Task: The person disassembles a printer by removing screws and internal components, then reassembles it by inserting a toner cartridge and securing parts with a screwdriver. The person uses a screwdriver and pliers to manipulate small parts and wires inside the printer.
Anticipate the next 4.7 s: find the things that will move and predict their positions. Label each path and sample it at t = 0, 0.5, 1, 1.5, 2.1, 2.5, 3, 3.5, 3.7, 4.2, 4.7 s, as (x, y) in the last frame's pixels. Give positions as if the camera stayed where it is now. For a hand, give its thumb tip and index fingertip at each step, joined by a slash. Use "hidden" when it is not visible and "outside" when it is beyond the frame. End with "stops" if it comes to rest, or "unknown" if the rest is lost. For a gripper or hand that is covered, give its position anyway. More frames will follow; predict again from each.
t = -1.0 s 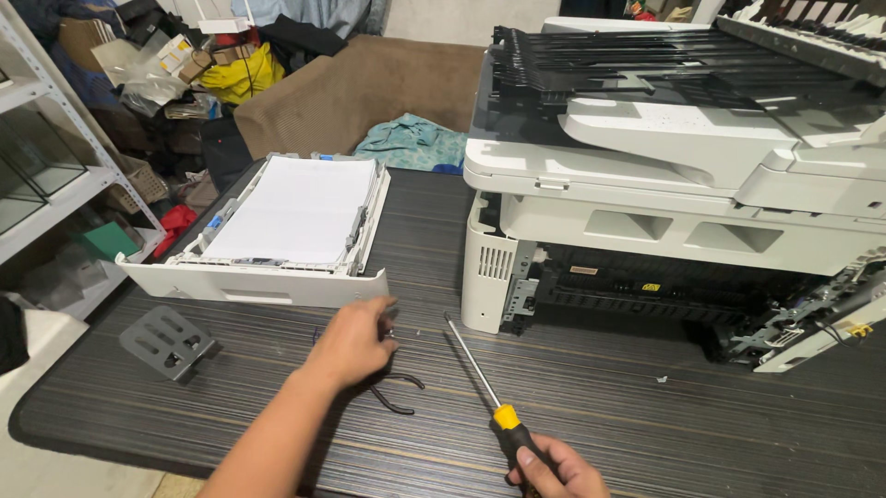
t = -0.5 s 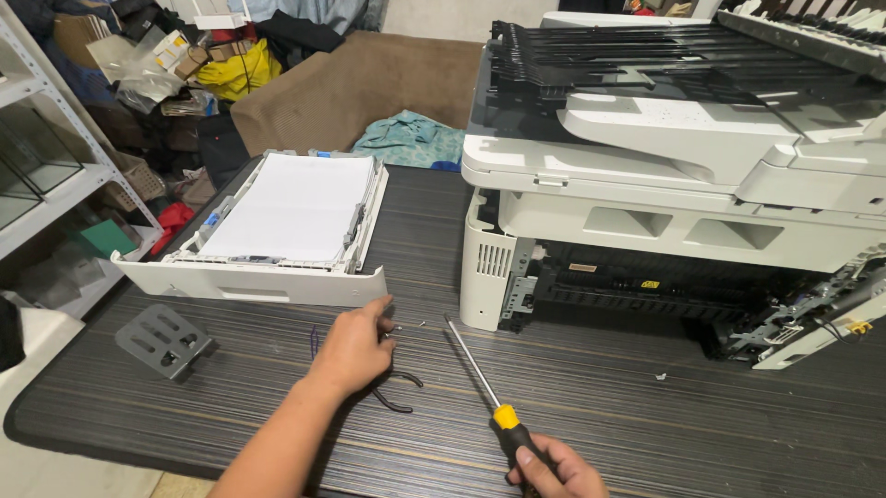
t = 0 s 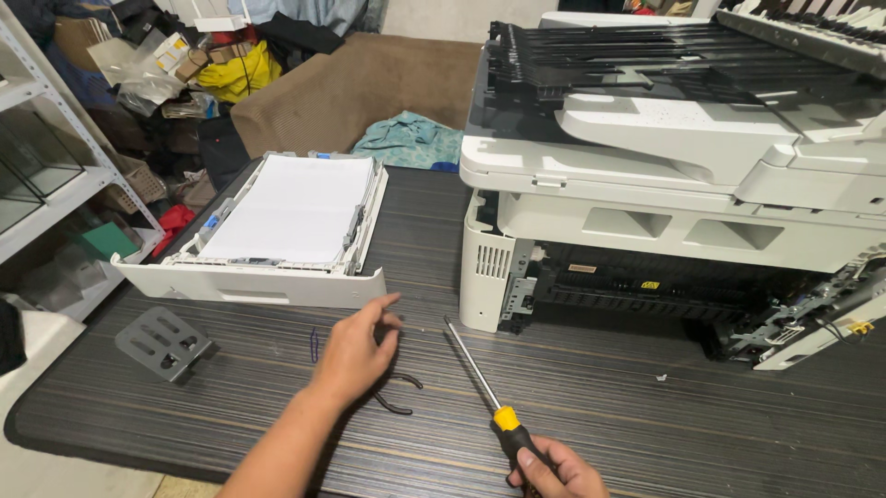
screwdriver with black and yellow handle: (505, 416) (524, 430) (525, 427) (523, 430) (523, 426) (526, 427) (527, 426) (554, 442) (559, 453) (574, 460) (558, 437)
small metal screw: hidden hidden hidden hidden hidden (458, 374) (471, 349) (486, 322) (496, 322) (509, 321) (524, 300)
left hand: (393, 333)/(393, 292) (408, 315)/(379, 264) (391, 337)/(387, 281) (420, 334)/(409, 300) (459, 383)/(467, 343) (454, 380)/(459, 332) (460, 376)/(470, 332) (471, 331)/(458, 304) (482, 323)/(472, 302) (497, 314)/(492, 302) (515, 299)/(515, 297)
right hand: (522, 448)/(521, 444) (541, 462)/(539, 454) (544, 458)/(542, 451) (540, 459)/(541, 455) (538, 459)/(536, 452) (543, 462)/(540, 453) (545, 462)/(540, 453) (569, 484)/(553, 467) (577, 490)/(562, 470) (589, 494)/(576, 469) (572, 484)/(568, 453)

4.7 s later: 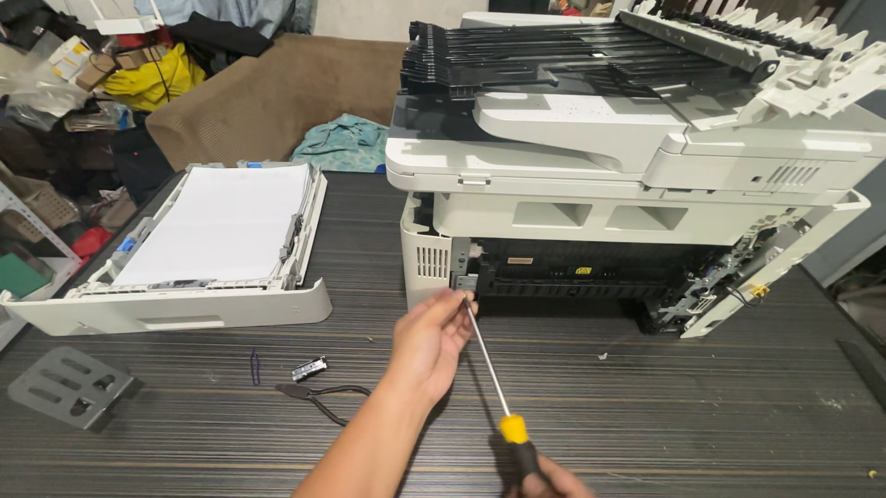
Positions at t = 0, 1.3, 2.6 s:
screwdriver with black and yellow handle: (514, 427) (477, 400) (474, 399)
left hand: (456, 298)/(457, 296) (470, 328)/(478, 330) (485, 335)/(476, 335)
right hand: (529, 471)/(525, 441) (499, 425)/(446, 439) (486, 422)/(459, 451)

